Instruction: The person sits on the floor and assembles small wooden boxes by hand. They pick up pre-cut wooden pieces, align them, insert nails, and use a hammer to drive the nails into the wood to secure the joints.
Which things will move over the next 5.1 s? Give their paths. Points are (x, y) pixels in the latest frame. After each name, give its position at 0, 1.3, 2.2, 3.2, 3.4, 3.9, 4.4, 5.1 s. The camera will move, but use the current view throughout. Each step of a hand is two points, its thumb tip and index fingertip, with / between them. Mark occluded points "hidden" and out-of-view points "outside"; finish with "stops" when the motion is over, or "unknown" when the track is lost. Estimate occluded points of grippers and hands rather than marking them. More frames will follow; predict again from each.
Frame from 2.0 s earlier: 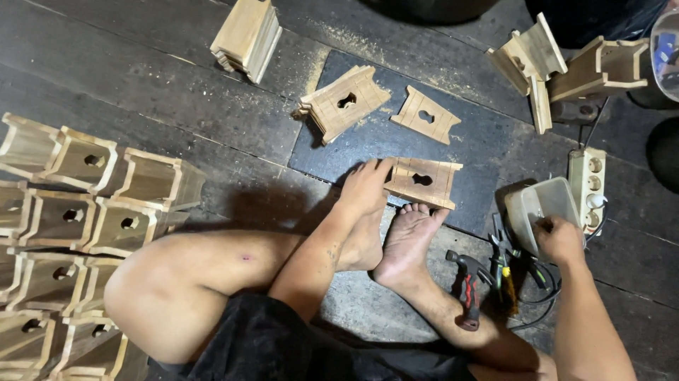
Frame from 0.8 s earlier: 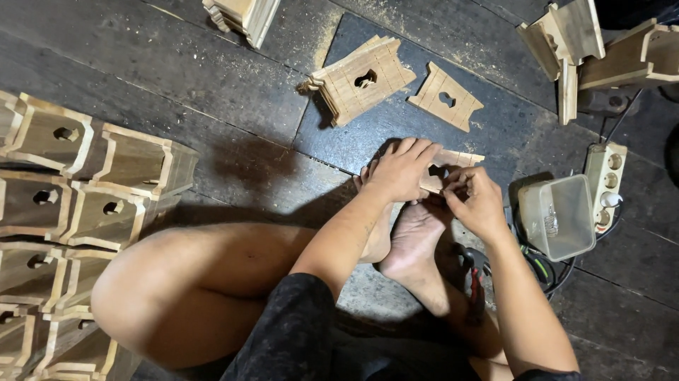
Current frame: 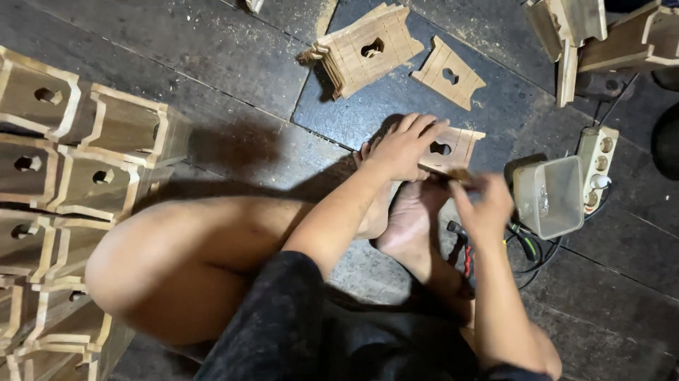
claw hammer with red and black handle: (467, 254) (459, 192) (478, 208) (471, 230) (477, 255) hidden hidden (470, 264)
partly assembled wooden box: (445, 152) (445, 149) (445, 151) (441, 151) (438, 150) (464, 183) (427, 147) (432, 154)
flat wooden panel with keyhole cutout: (450, 75) (450, 75) (450, 75) (450, 75) (450, 75) (450, 75) (450, 75) (482, 96)
left hand: (426, 178)/(442, 128) (419, 158)/(441, 130) (424, 152)/(443, 129) (427, 173)/(440, 128) (421, 175)/(444, 121) (450, 229)/(474, 163) (440, 130)/(441, 76) (474, 128)/(502, 82)
right hand: (454, 184)/(474, 180) (442, 210)/(461, 193) (456, 218)/(479, 211) (455, 243)/(485, 212) (468, 270)/(484, 243) (444, 222)/(491, 172) (422, 188)/(449, 134) (531, 209)/(544, 197)

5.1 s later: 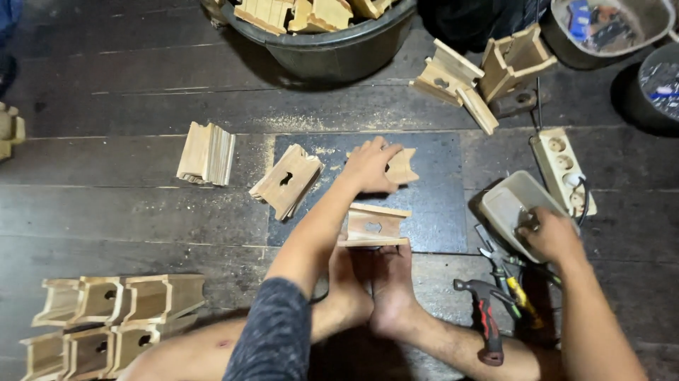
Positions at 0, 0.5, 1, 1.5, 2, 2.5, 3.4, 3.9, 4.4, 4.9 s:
claw hammer with red and black handle: (485, 315) (485, 315) (485, 315) (485, 315) hidden hidden (482, 305) (464, 276) (419, 266) (417, 268)
flat wooden panel with keyhole cutout: (388, 166) (378, 220) stops
left hand: (396, 192)/(402, 148) (382, 247)/(399, 203) (392, 255)/(400, 208) (392, 254)/(400, 208) (391, 250)/(400, 209) (390, 249)/(399, 209) (391, 253)/(399, 209) (390, 253)/(397, 209) (391, 247)/(399, 207) (385, 246)/(399, 208)
right hand: (522, 232)/(533, 214) (509, 221)/(512, 223) (524, 219)/(527, 213) (487, 235)/(481, 228) (416, 245)/(410, 233) (405, 246)/(405, 228) (467, 311)/(483, 309) (456, 294)/(472, 268) (413, 285)/(416, 256) (412, 286)/(415, 267)

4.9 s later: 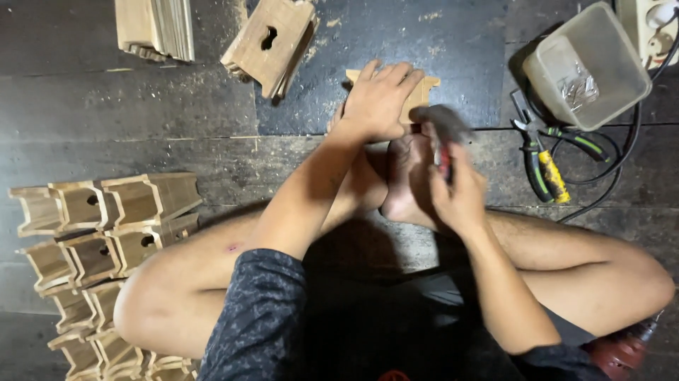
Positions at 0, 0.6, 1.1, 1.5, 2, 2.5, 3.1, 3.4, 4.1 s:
claw hammer with red and black handle: (443, 148) (443, 144) (445, 145) (437, 152) (439, 156) (446, 154) (486, 174) stops
partly assembled wooden box: (396, 101) (396, 98) (394, 100) (395, 102) (394, 102) (393, 101) (406, 59) (415, 81) (403, 101)
flat wooden panel with keyhole cutout: (396, 94) (395, 93) (394, 94) (395, 97) (394, 96) (393, 95) (406, 56) (414, 77) (403, 95)
left hand: (402, 125)/(422, 73) (408, 129)/(421, 73) (411, 131)/(419, 78) (404, 130)/(421, 76) (407, 127)/(417, 83) (401, 129)/(419, 73) (431, 102)/(403, 45) (393, 120)/(391, 65) (366, 136)/(364, 103)
right hand: (437, 169)/(442, 146) (427, 161)/(444, 131) (432, 164)/(451, 133) (433, 176)/(440, 147) (429, 175)/(439, 146) (435, 175)/(446, 133) (542, 143)/(555, 126) (581, 77)/(576, 56) (589, 100)/(579, 99)

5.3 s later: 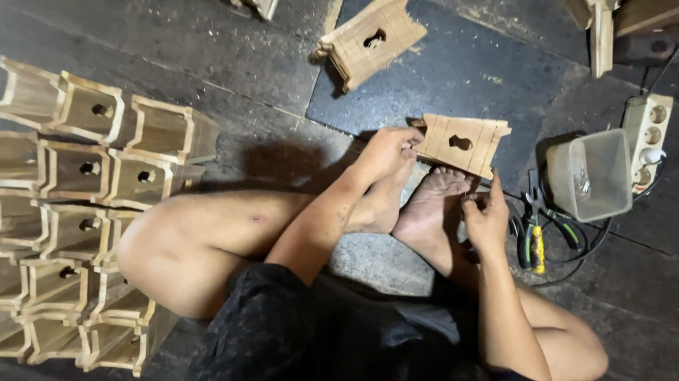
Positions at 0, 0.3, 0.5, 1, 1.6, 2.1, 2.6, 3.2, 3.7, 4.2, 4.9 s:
left hand: (416, 153)/(423, 140) (415, 155)/(426, 141) (421, 153)/(420, 150) (414, 151)/(416, 153) (406, 146)/(429, 134) (428, 144)/(421, 144) (421, 139)/(414, 143) (426, 147)/(434, 134) (421, 153)/(441, 122) (419, 146)/(441, 121) (427, 142)/(443, 114)
right hand: (471, 201)/(498, 169) (468, 202)/(501, 171) (470, 201)/(502, 171) (460, 207)/(500, 171) (463, 207)/(502, 173) (456, 211)/(498, 178) (496, 201)/(494, 187) (482, 178)/(483, 165) (465, 157)/(466, 153) (445, 152)/(443, 137) (443, 153)/(443, 140)

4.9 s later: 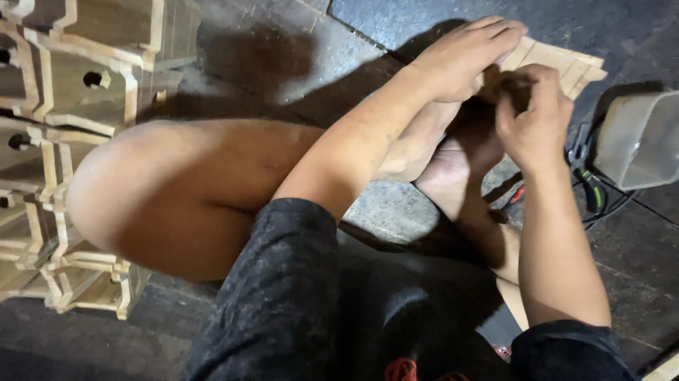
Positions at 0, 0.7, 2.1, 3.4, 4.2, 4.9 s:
claw hammer with red and black handle: (516, 196) (516, 196) (516, 196) (563, 146) (559, 147) (532, 136)
left hand: (486, 73)/(524, 35) (475, 91)/(519, 41) (480, 84)/(518, 45) (467, 77)/(520, 31) (494, 74)/(523, 41) (473, 74)/(525, 37)
right hand: (512, 93)/(522, 76) (516, 92)/(551, 68) (514, 92)/(528, 64) (529, 168)/(574, 137) (527, 171)/(573, 135) (514, 166)/(542, 123)

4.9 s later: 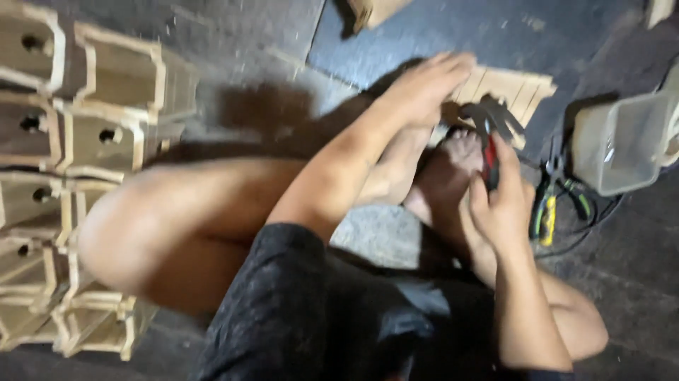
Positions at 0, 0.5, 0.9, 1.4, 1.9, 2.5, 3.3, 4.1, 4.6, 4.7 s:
claw hammer with red and black handle: (490, 148) (490, 148) (483, 138) (475, 150) (471, 163) (531, 215) (511, 206) hidden hidden hidden
partly assembled wooden box: (496, 99) (490, 101) (502, 87) (498, 94) (479, 106) (496, 88) (476, 75) (470, 85) (474, 81) (477, 79)
flat wooden panel with keyhole cutout: (498, 96) (491, 97) (503, 84) (499, 91) (481, 102) (500, 83) (481, 69) (473, 81) (475, 76) (478, 74)
left hand: (437, 101)/(475, 65) (431, 111)/(466, 68) (442, 92)/(479, 43) (458, 148)/(468, 118) (449, 142)/(452, 124) (481, 94)/(530, 57) (461, 129)/(491, 45) (475, 50)/(484, 24) (471, 33)/(475, 18) (475, 33)/(478, 21)
right hand: (479, 176)/(495, 135) (479, 176)/(496, 135) (475, 164)/(489, 128) (463, 166)/(476, 132) (466, 167)/(478, 137) (508, 229)/(545, 209) (502, 210)/(514, 203) (498, 161)/(543, 133) (444, 118)/(504, 28) (447, 118)/(512, 25)

